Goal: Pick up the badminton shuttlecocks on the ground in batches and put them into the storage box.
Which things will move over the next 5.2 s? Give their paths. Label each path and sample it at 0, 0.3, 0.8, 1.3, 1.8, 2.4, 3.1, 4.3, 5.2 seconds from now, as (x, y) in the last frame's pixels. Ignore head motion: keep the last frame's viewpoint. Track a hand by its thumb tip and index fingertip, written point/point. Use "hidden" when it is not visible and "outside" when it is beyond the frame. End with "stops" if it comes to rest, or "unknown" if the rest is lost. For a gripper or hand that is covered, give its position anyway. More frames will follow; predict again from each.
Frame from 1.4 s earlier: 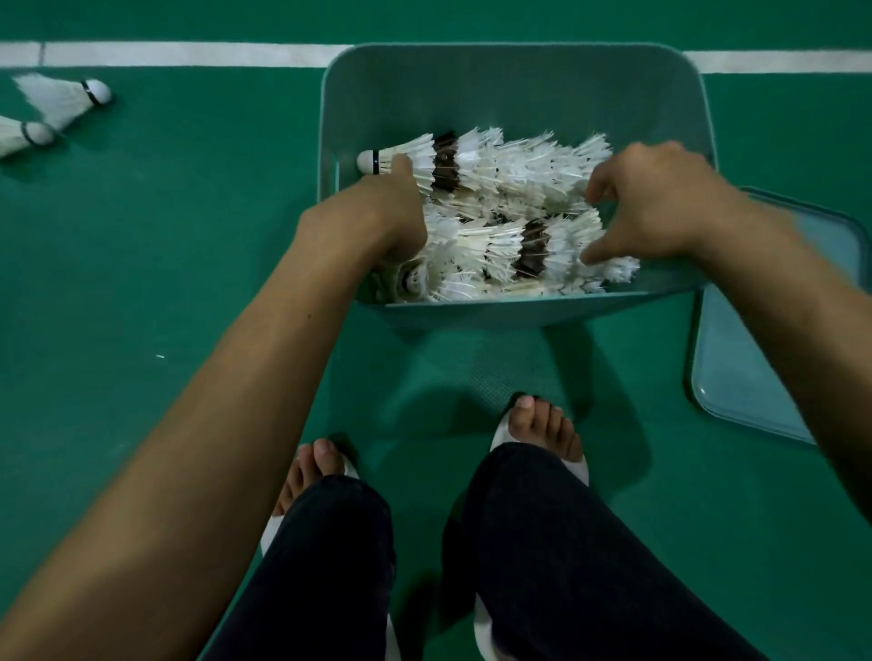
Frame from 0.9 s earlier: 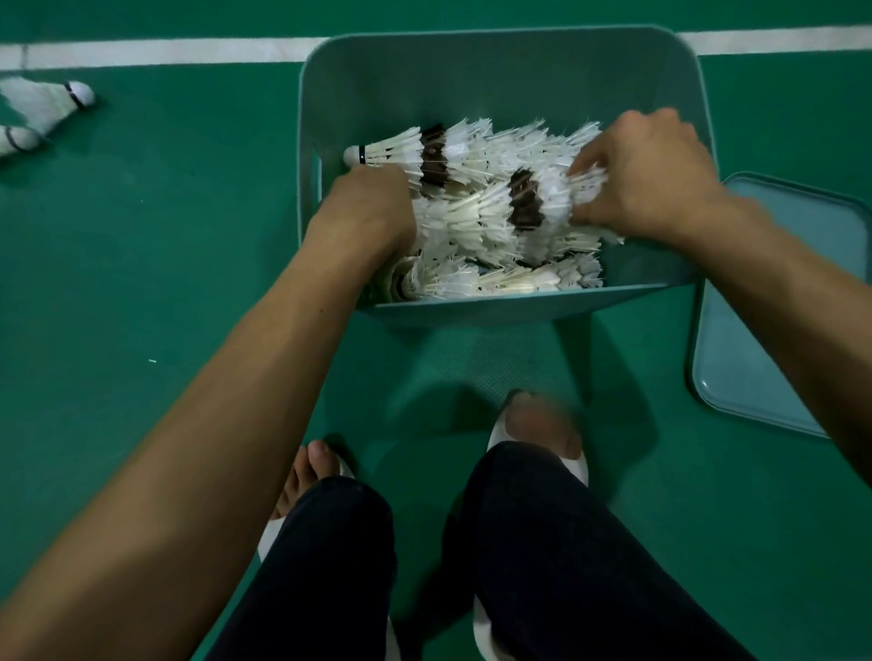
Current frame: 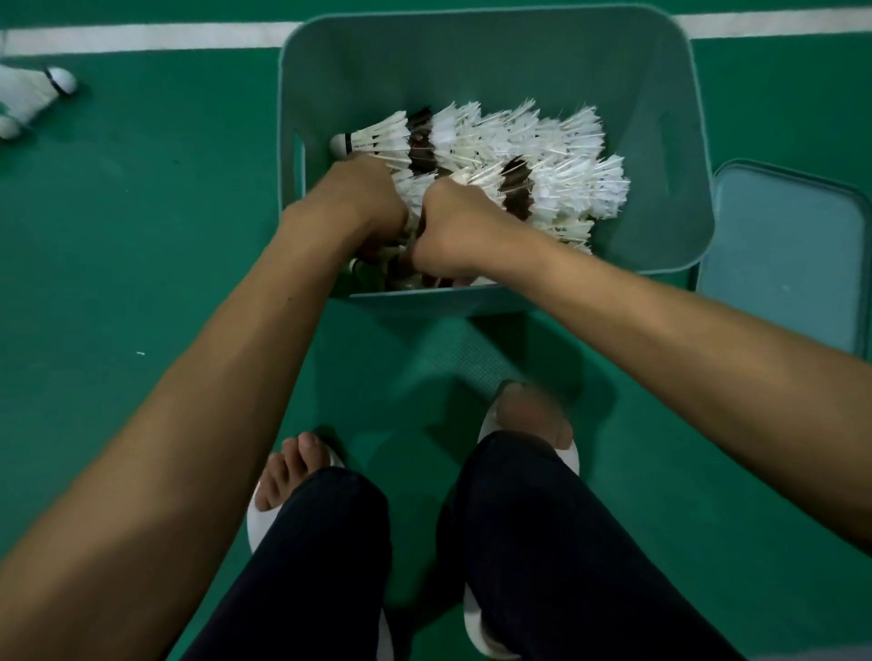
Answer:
long stack of white shuttlecocks with a brown one: (510, 187) (506, 174) (488, 187) stops
short stack of white shuttlecocks: (405, 262) (427, 258) (422, 254) (439, 260) (398, 262) stops
white feather shuttlecock: (5, 127) (5, 127) (5, 127) (5, 127) (5, 127) (5, 127) (79, 185) (109, 173) (534, 204)
white feather shuttlecock: (33, 90) (33, 90) (33, 90) (33, 90) (33, 90) (33, 90) (50, 112) (25, 67) (605, 185)
left hand: (381, 232)/(373, 219) (374, 226)/(384, 203) (385, 245)/(395, 207) (432, 276)/(404, 239) (409, 155)/(383, 130) (61, 169)/outside (92, 178)/(63, 195) (91, 177)/(48, 162) (534, 252)/(543, 176)
right hand: (410, 255)/(426, 243) (437, 254)/(454, 246) (438, 220)/(445, 239) (458, 252)/(460, 250) (443, 135)/(473, 151) (90, 96)/(103, 94) (93, 134)/(74, 124) (14, 62)/(45, 59) (642, 158)/(642, 188)

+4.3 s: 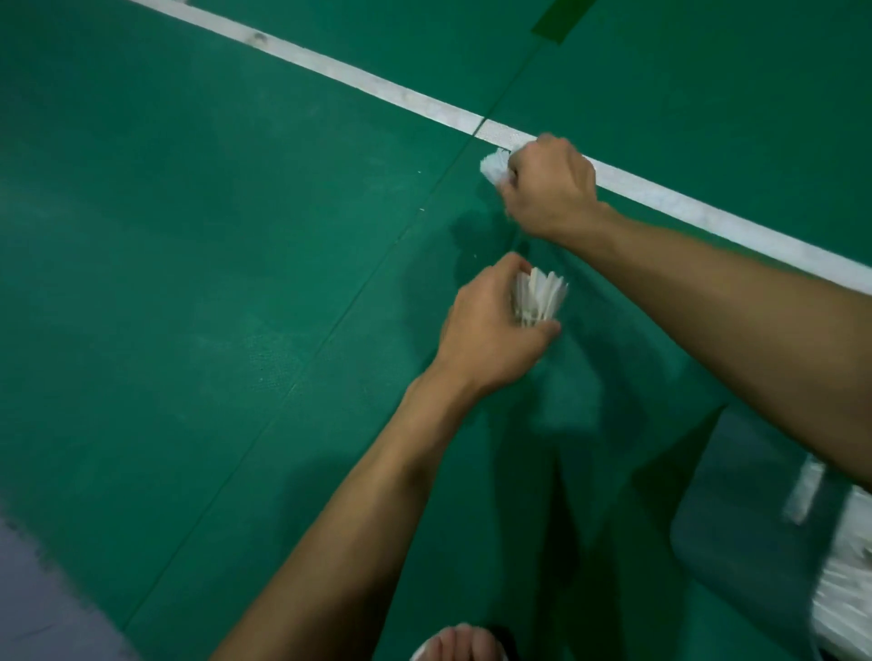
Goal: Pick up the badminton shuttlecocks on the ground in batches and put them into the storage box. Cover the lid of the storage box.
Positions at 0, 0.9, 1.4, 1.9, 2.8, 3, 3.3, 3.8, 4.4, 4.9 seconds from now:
white feather shuttlecock: (537, 297) outside outside outside outside outside outside outside hidden hidden
white feather shuttlecock: (501, 166) outside outside outside outside outside outside outside hidden hidden
left hand: (555, 323)/(531, 293) outside outside outside outside outside outside unknown
right hand: (516, 174)/(530, 174) outside outside outside outside outside outside unknown

